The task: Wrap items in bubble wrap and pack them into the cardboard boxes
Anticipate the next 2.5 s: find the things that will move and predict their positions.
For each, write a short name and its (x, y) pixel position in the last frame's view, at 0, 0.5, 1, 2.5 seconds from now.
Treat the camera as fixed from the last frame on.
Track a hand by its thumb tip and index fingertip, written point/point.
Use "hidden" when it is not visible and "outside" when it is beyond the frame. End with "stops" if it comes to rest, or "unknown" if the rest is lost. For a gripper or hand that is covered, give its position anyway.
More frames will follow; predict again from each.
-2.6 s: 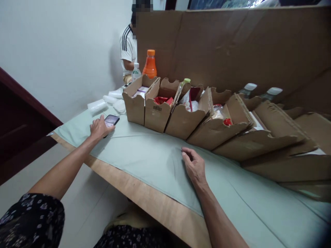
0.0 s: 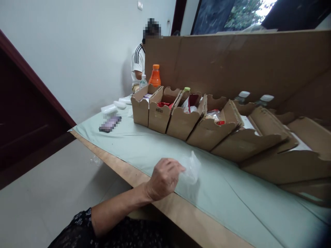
clear bubble wrap sheet: (192, 167) (188, 179) (184, 176) (188, 184)
left hand: (176, 172)/(186, 173) (169, 180)/(180, 175) (166, 163)/(164, 161) (184, 124)/(189, 124)

